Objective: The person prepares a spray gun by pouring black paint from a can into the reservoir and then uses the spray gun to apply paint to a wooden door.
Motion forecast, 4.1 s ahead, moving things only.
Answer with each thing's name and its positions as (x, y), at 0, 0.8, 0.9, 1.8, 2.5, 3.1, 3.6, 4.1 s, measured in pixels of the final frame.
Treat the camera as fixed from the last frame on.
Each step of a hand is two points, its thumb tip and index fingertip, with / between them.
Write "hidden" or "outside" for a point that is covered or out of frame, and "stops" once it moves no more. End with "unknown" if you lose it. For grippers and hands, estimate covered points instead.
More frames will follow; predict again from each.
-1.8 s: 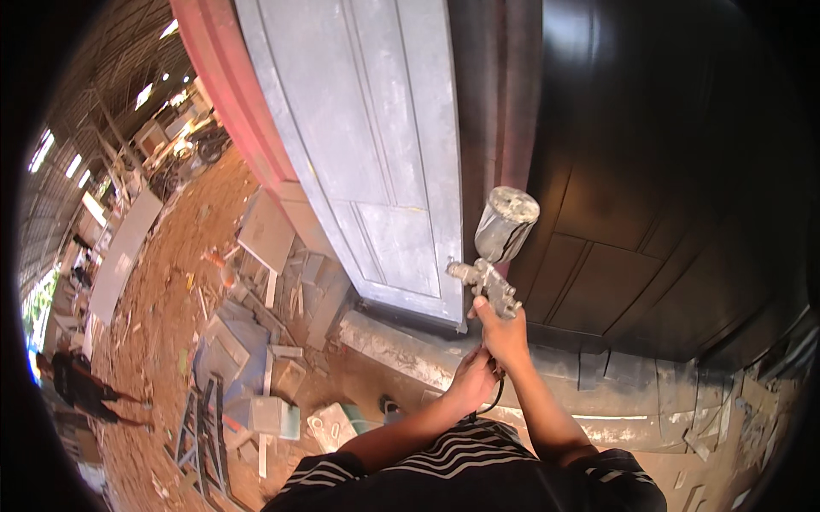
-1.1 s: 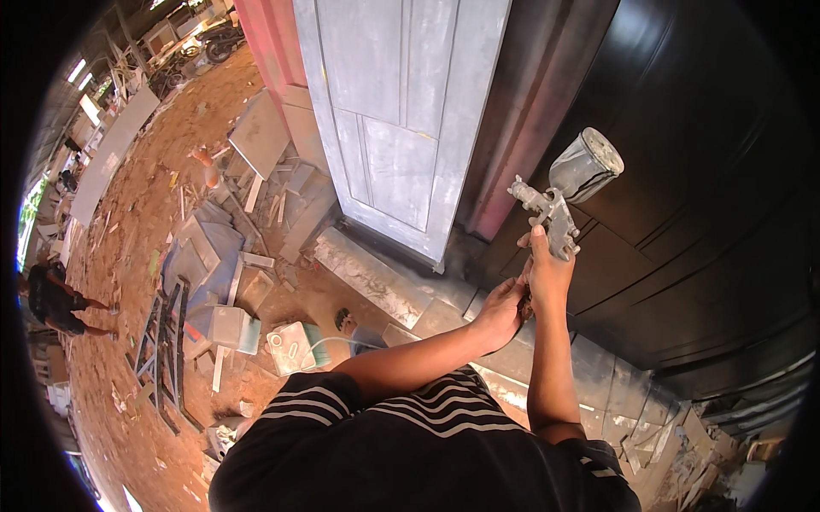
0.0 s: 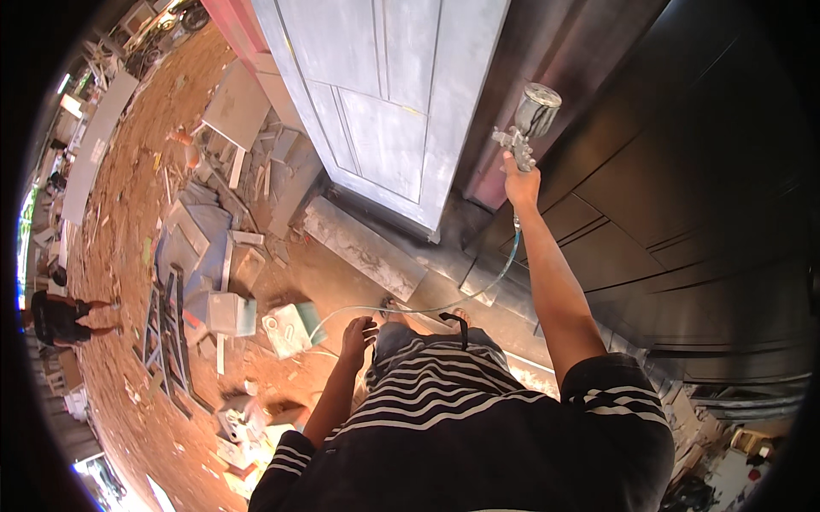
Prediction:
metal spray gun with paint cup: (525, 132) (556, 143) (564, 134) (520, 180) (596, 174) hidden hidden hidden
long air hose: (416, 311) (524, 304) (528, 299) (449, 286) (457, 293) (565, 306) (662, 259) (733, 245)
left hand: (362, 320)/(370, 319) (398, 360)/(398, 362) (400, 357)/(400, 358) (402, 397)/(398, 395) (399, 377)/(398, 375) (405, 351)/(404, 352) (461, 308)/(442, 289) (470, 291)/(459, 271)
right hand: (506, 154)/(507, 164) (542, 175)/(540, 180) (548, 167)/(545, 172) (508, 209)/(510, 215) (580, 210)/(576, 207) unknown

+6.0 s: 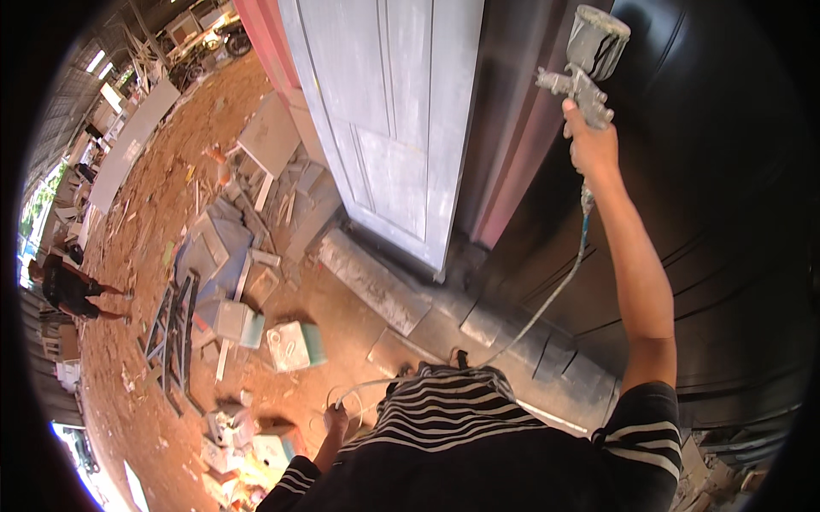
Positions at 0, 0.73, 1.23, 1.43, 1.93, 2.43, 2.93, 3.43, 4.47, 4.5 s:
metal spray gun with paint cup: (584, 74) (501, 230) (481, 263) (475, 271) (474, 270) (510, 244) (377, 285) (248, 305) (286, 305) (292, 303)
long air hose: (493, 357) (440, 405) (452, 420) (447, 413) (458, 414) (418, 405) (296, 426) (254, 454) (239, 423) (238, 420)
left hand: (341, 401)/(342, 408) (341, 463)/(345, 470) (363, 487)/(366, 499) (371, 488)/(375, 499) (377, 475)/(381, 484) (337, 430)/(339, 436) (230, 439)/(241, 440) (215, 448)/(222, 445) (204, 415)/(214, 413) (201, 411)/(211, 409)
right hand: (566, 103)/(572, 129) (491, 251)/(495, 252) (472, 278)/(479, 283) (467, 286)/(474, 290) (467, 286)/(473, 289) (490, 268)/(493, 270) (365, 316)/(371, 302) (252, 333)/(257, 320) (279, 328)/(286, 320) (283, 325)/(291, 317)

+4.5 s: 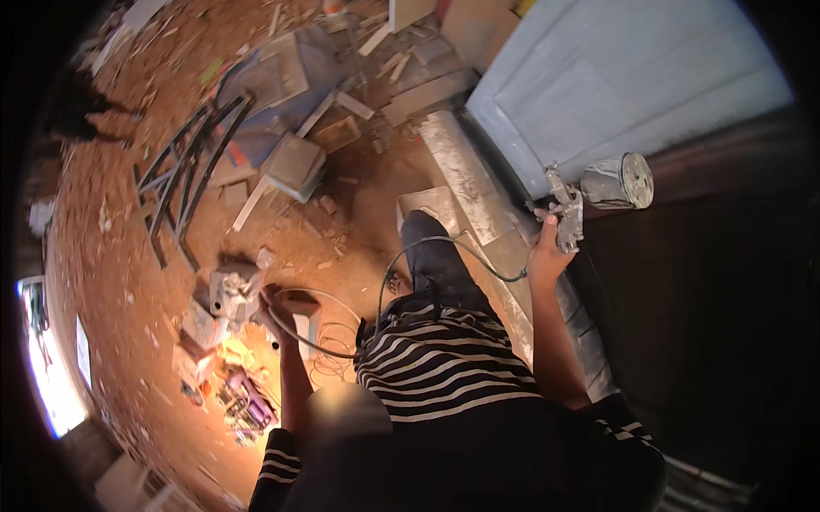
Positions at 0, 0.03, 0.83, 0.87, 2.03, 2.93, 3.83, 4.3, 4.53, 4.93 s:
metal spray gun with paint cup: (583, 198) (592, 200) (620, 212) (615, 212) (622, 194) hidden hidden hidden hidden hidden
long air hose: (378, 320) (379, 316) (463, 212) (464, 208) (504, 142) hidden hidden hidden hidden hidden
left hand: (263, 290)/(273, 287) (261, 283)/(272, 280) (296, 94)/(300, 104) (301, 89)/(303, 100) (364, 11)/(352, 26) outside outside outside outside outside
right hand: (555, 216)/(555, 208) (563, 215)/(562, 208) (601, 208)/(597, 212) (596, 209)/(592, 214) (604, 189)/(601, 197) unknown

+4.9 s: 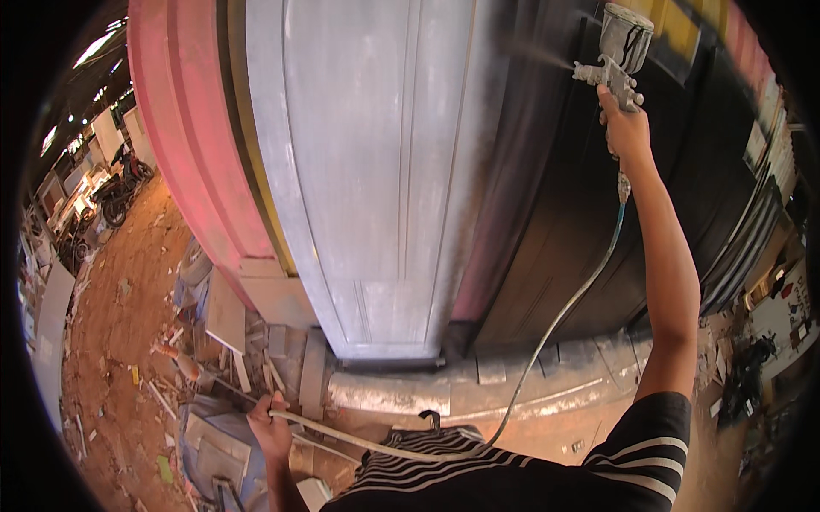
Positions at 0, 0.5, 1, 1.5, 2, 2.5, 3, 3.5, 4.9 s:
metal spray gun with paint cup: (616, 67) (557, 218) (509, 308) (478, 349) (460, 370) (472, 348) (513, 277) (576, 156) hidden
long air hose: (487, 445) (464, 452) (438, 448) (420, 442) (409, 440) (404, 440) (417, 433) (444, 434) (460, 382)
left hand: (278, 395)/(282, 408) (283, 405)/(283, 420) (308, 429)/(308, 444) (320, 441)/(316, 457) (326, 448)/(318, 463) (299, 452)/(298, 467) (247, 406)/(251, 418) (213, 379)/(221, 387) (270, 418)/(276, 426)
right hand: (600, 90)/(607, 116) (544, 246)/(547, 255) (496, 329)/(497, 336) (467, 366)/(469, 370) (451, 380)/(454, 385) (460, 364)/(462, 369) (502, 301)/(506, 304) (566, 186)/(568, 201) unknown

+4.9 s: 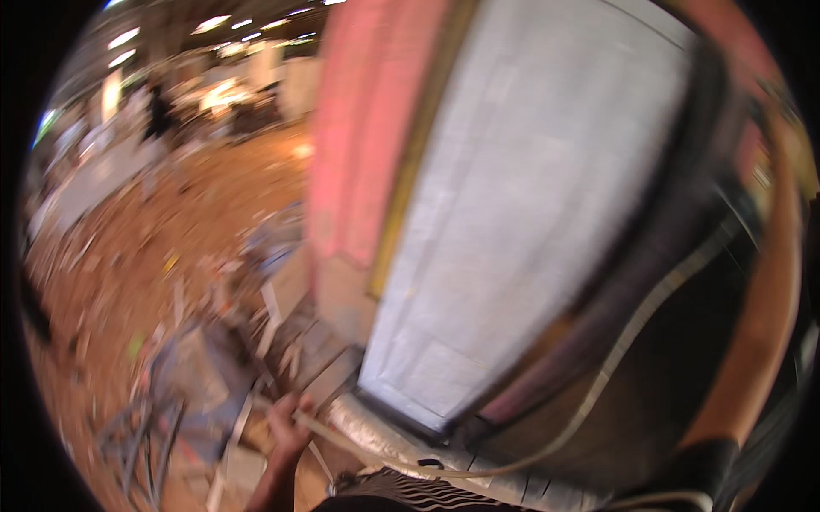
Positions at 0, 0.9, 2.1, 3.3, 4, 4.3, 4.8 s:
metal spray gun with paint cup: (766, 96) (727, 238) (512, 422) (464, 441) (580, 361) (651, 298) (741, 179)
long air hose: (545, 451) outside (412, 506) (377, 486) (412, 488) (452, 481) (516, 477)
left hand: (309, 399)/(307, 408) (317, 398)/(312, 407) (300, 445)/(293, 454) (283, 454)/(280, 460) (283, 377)/(284, 381) (283, 358)/(286, 359) (295, 360)/(299, 365)
right hand: (749, 90)/(752, 72) (711, 251)/(706, 277) (494, 432)/(494, 437) (448, 444)/(445, 451) (560, 377)/(556, 388) (630, 318)/(626, 331) (723, 193)/(719, 220)

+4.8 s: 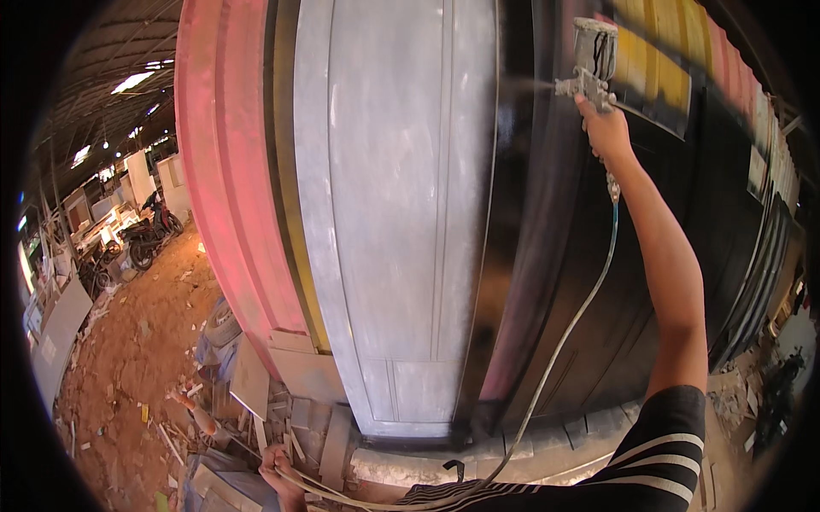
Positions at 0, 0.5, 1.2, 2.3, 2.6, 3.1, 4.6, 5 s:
metal spray gun with paint cup: (591, 74) outside (563, 7) (513, 351) (492, 393) (472, 436) (536, 245) (557, 128)
long air hose: (506, 458) (502, 421) (504, 436) outside outside outside (455, 479) (474, 468)
left hand: (276, 451)/(285, 453) (268, 457)/(280, 455) (284, 457)/(294, 459) (319, 507)/(323, 507) outside outside (282, 460)/(288, 463) (286, 456)/(294, 459)
right hand: (577, 97)/(585, 124) outside/(578, 18) (544, 25)/(561, 54) (502, 374)/(505, 376) (481, 412)/(484, 414) (461, 448)/(464, 453) (528, 271)/(535, 286) (549, 154)/(559, 177)

